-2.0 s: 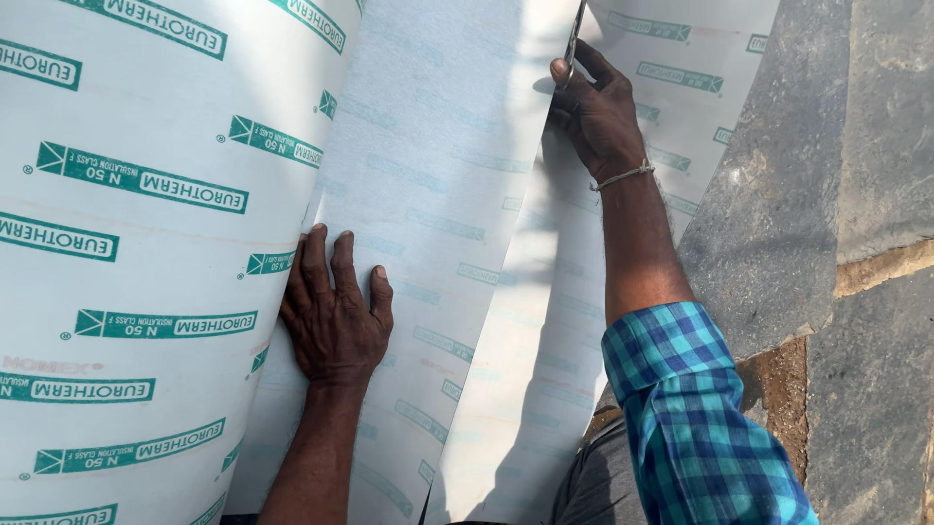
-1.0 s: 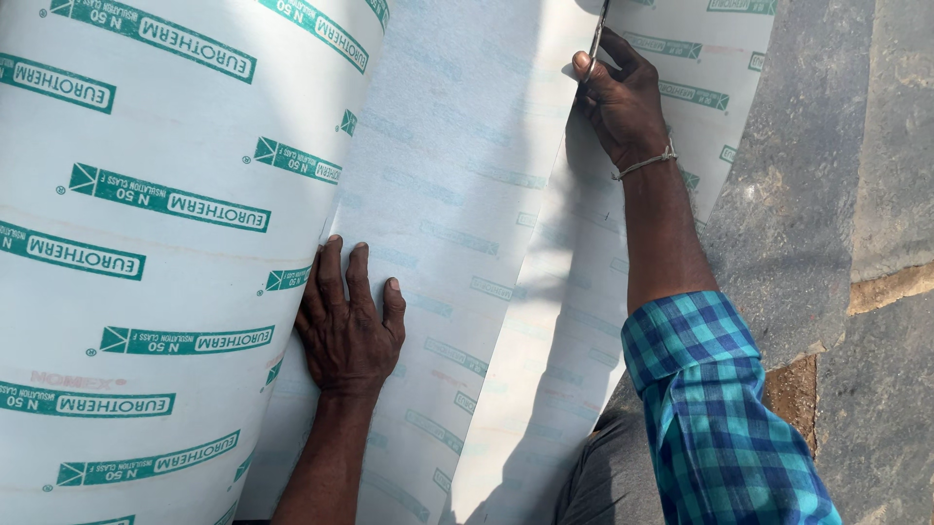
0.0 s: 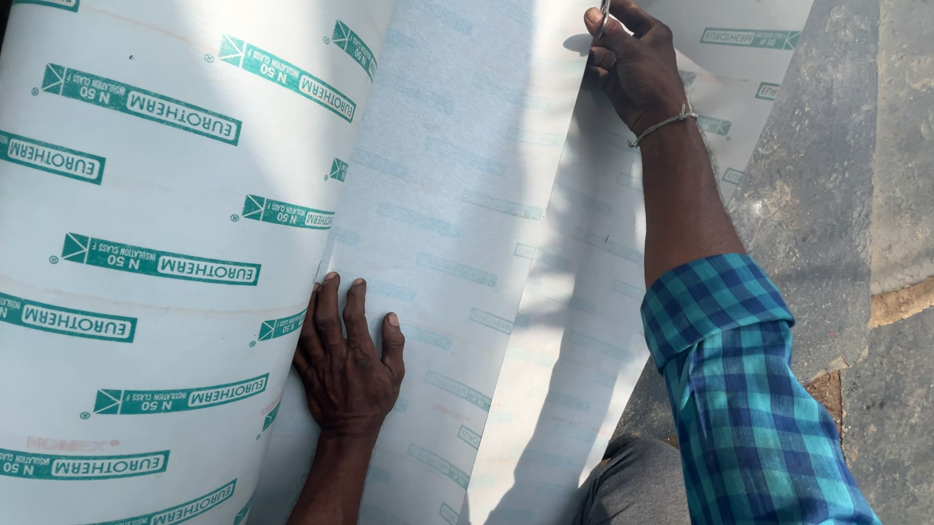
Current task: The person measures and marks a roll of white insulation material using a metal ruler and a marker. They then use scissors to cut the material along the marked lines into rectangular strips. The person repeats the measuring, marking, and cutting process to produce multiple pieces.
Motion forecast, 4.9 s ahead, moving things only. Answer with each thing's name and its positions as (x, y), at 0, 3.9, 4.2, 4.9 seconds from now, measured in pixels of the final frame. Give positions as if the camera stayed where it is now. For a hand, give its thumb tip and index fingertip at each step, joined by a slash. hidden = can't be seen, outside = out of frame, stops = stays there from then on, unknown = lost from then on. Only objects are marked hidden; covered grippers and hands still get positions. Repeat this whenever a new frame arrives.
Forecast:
roll of white insulation paper with green print: (168, 270) hidden hidden (196, 343)
metal scissors: (604, 7) (631, 506) (637, 510) outside
right hand: (589, 17)/(593, 2) (609, 522)/(598, 490) outside/(598, 495) outside/(617, 522)

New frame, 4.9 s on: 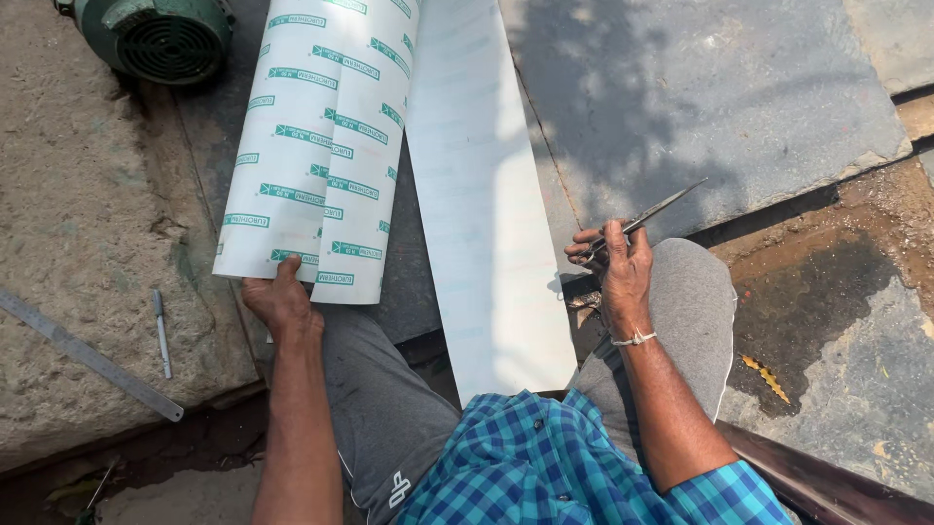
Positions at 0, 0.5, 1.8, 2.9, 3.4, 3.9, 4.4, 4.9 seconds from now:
roll of white insulation paper with green print: (324, 117) (315, 102) outside stops
long white strip of insulation paper: (482, 197) (482, 197) (478, 211) (469, 234) (479, 259) (450, 264) stops
metal scissors: (630, 227) (633, 262) (530, 242) (487, 197) (474, 226) (478, 224) (474, 228) (467, 234)
left hand: (296, 250)/(276, 236) (375, 193)/(348, 165) (306, 250)/(274, 223) (403, 286)/(371, 264) (358, 280)/(340, 258) (307, 414)/(308, 401) (191, 322)/(163, 321) (184, 316)/(170, 320)
right hand: (614, 222)/(606, 228) (609, 233)/(592, 257) (506, 245)/(509, 257) (495, 214)/(498, 197) (488, 228)/(502, 223) (488, 241)/(494, 226) (481, 249)/(488, 230) (470, 244)/(478, 235)

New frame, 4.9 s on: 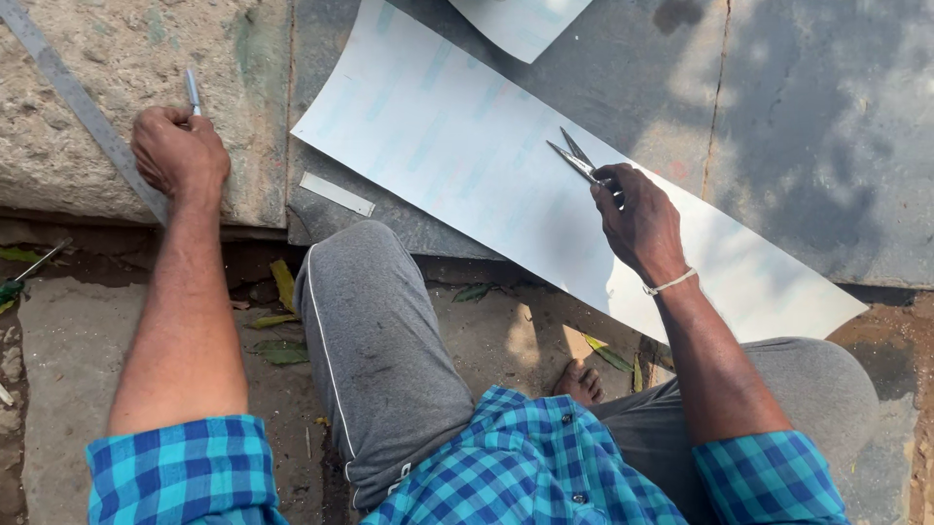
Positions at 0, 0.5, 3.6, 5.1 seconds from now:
long white strip of insulation paper: (547, 197) (547, 197) (540, 170) (533, 156)
metal scissors: (595, 175) (701, 150) stops
grey marker pen: (194, 105) (551, 213) (586, 224) (577, 196)
long steel ruler: (70, 90) (70, 90) hidden (476, 144)
left hand: (204, 110)/(186, 107) (530, 205)/(530, 203) (224, 142)/(226, 156) (495, 188)/(467, 138)
right hand: (593, 187)/(600, 181) (564, 191)/(540, 189) (564, 219)/(555, 172) (567, 206)/(568, 189)

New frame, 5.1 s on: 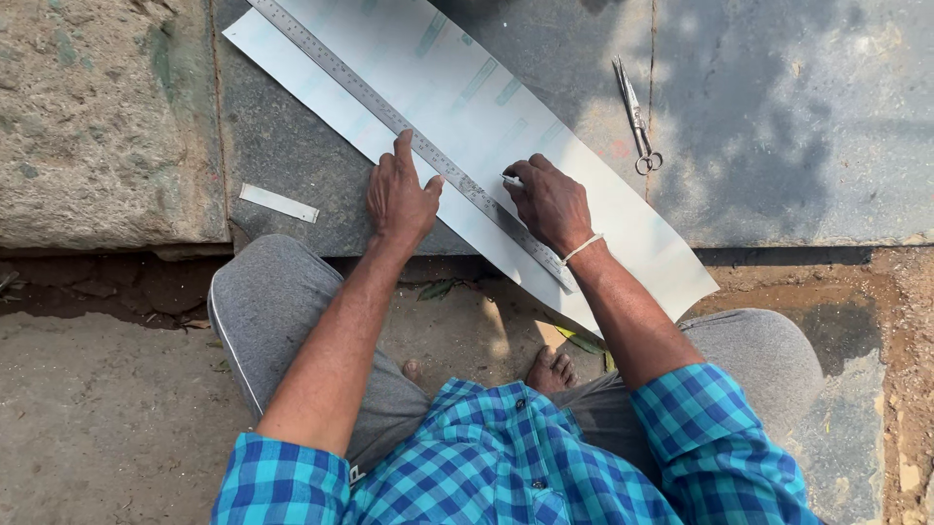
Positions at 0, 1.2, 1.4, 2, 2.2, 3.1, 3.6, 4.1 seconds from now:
long white strip of insulation paper: (474, 146) (423, 154) (424, 150) (437, 162) (441, 167) (443, 156) stops
grey marker pen: (517, 182) (488, 200) (493, 199) (536, 179) (530, 192) (508, 223) stops
long steel ruler: (416, 139) (372, 131) (377, 131) (410, 158) (410, 158) (381, 140) (403, 158) (407, 159)
left hand: (440, 182)/(405, 133) (357, 164)/(292, 117) (363, 167)/(301, 122) (327, 131)/(320, 113) (326, 129)/(327, 106) (382, 126)/(300, 43) (370, 130)/(303, 35) (368, 133)/(306, 57)
right hand: (513, 193)/(513, 177) (482, 215)/(492, 195) (485, 212)/(500, 196) (522, 187)/(528, 176) (516, 200)/(526, 191) (494, 235)/(508, 215) (491, 242)/(508, 219) (492, 242)/(511, 220)

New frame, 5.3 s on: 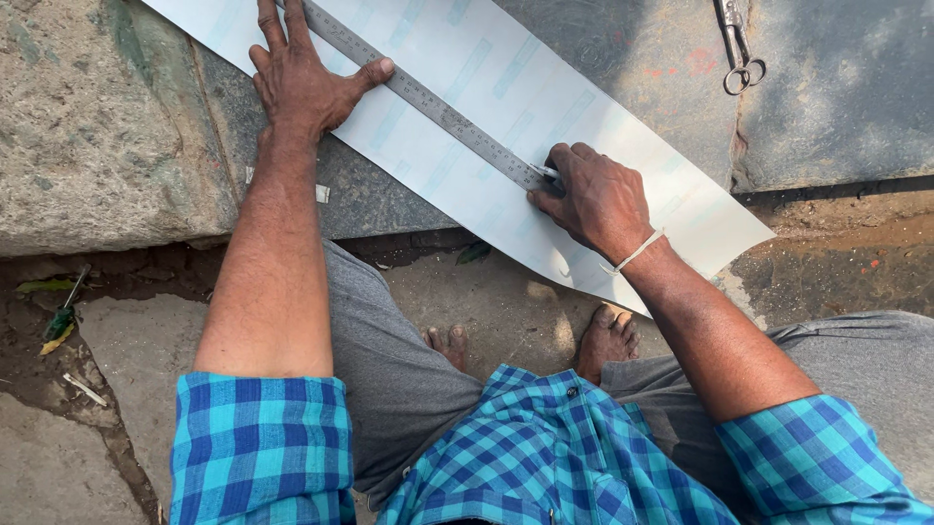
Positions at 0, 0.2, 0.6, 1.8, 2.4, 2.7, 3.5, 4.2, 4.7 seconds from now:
grey marker pen: (550, 174) (548, 173) (551, 174) (558, 166) (561, 131) (566, 81) (507, 109) (576, 181) (559, 207)
left hand: (389, 81)/outside (393, 95)/outside (397, 98)/outside (422, 100)/(326, 20) (430, 105)/(360, 66) (436, 97)/(374, 78) (446, 85)/(396, 94) (439, 100)/(380, 79) (465, 119)/(422, 103)
right hand: (532, 198)/(561, 174) (533, 198)/(560, 173) (534, 200)/(563, 176) (536, 196)/(567, 171) (565, 140)/(572, 124) (563, 125)/(546, 102) (484, 112)/(485, 94) (553, 179)/(551, 165) (545, 207)/(551, 191)

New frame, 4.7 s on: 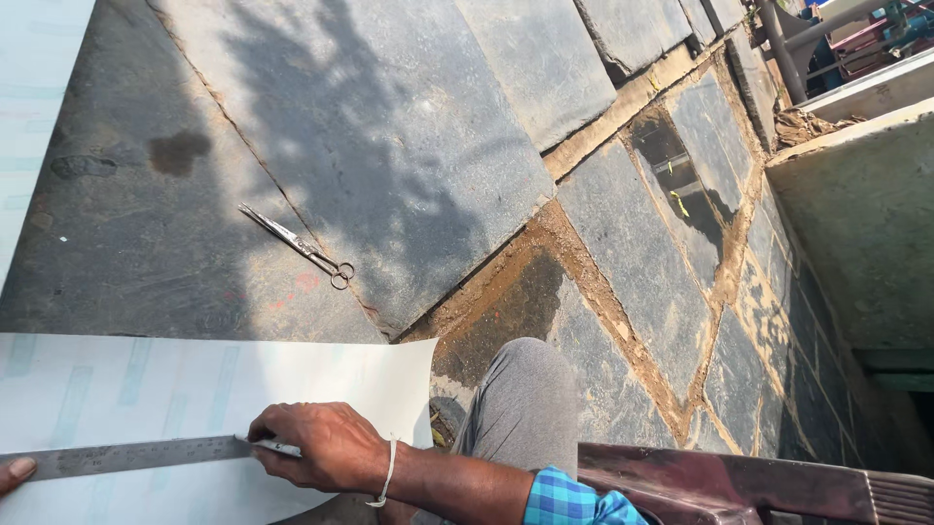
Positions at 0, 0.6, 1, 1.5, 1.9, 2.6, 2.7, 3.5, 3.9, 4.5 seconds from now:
grey marker pen: (271, 446) (182, 455) (200, 431) (87, 459) outside outside outside outside outside (308, 418)
left hand: (114, 428)/(34, 441) (88, 419)/(64, 442) (93, 427)/(46, 441) (82, 433)/(28, 461) (8, 466)/outside (63, 445)/outside (67, 441)/outside (64, 440)/outside (62, 442)/outside (59, 450)/outside
right hand: (258, 458)/(255, 438) (179, 467)/(182, 450) (188, 452)/(187, 429) (63, 480)/(53, 458) outside outside outside outside outside (292, 429)/(292, 419)

